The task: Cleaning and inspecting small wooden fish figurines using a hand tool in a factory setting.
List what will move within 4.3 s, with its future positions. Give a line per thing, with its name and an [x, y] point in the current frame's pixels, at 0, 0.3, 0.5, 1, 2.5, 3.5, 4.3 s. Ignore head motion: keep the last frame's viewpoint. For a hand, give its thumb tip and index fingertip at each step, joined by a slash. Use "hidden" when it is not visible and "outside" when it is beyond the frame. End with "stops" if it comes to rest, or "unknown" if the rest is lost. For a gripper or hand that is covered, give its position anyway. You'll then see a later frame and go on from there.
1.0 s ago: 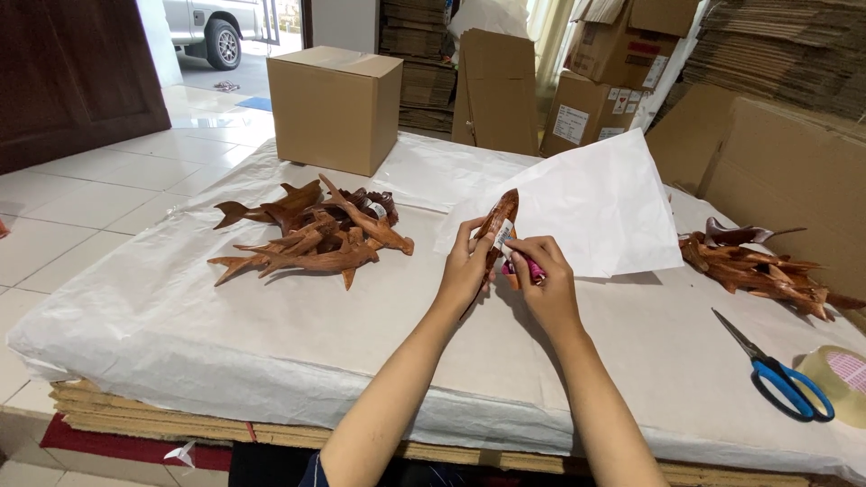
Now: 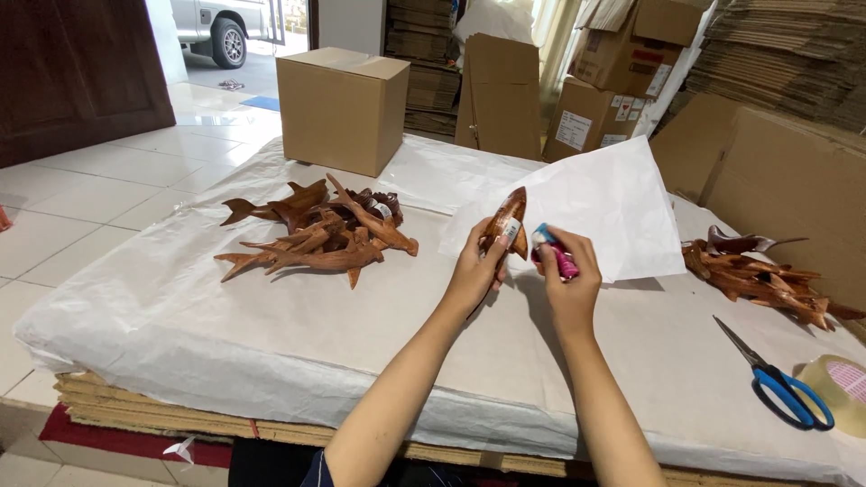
carved wooden fish figurine: [502, 238] [511, 244] [519, 248] [499, 243] [522, 250] [527, 252] [521, 257]
pink and blue cleaning cloth: [558, 254] [545, 261] [564, 259] [573, 259] [572, 258] [577, 258] [558, 260]
left hand: [505, 237]/[495, 222] [518, 246]/[510, 230] [527, 250]/[520, 233] [503, 236]/[499, 226] [529, 265]/[523, 232] [528, 266]/[525, 232] [526, 276]/[525, 235]
right hand: [541, 247]/[542, 235] [531, 252]/[534, 245] [550, 245]/[554, 239] [573, 241]/[575, 233] [566, 250]/[564, 231] [569, 250]/[569, 237] [556, 252]/[550, 237]

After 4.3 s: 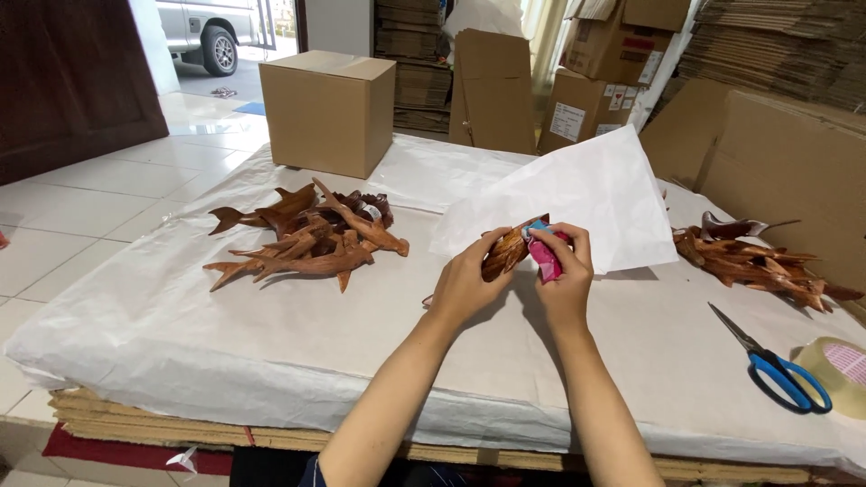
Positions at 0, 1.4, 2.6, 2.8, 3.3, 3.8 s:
pink and blue cleaning cloth: [544, 253] [540, 253] [536, 257] [528, 263] [520, 267] [526, 263]
left hand: [512, 270]/[509, 229] [517, 257]/[505, 226] [488, 241]/[497, 228] [491, 243]/[499, 228] [492, 234]/[494, 221] [497, 236]/[497, 221]
right hand: [542, 245]/[535, 230] [533, 245]/[535, 228] [529, 253]/[524, 231] [519, 256]/[516, 233] [507, 258]/[506, 236] [517, 257]/[512, 231]

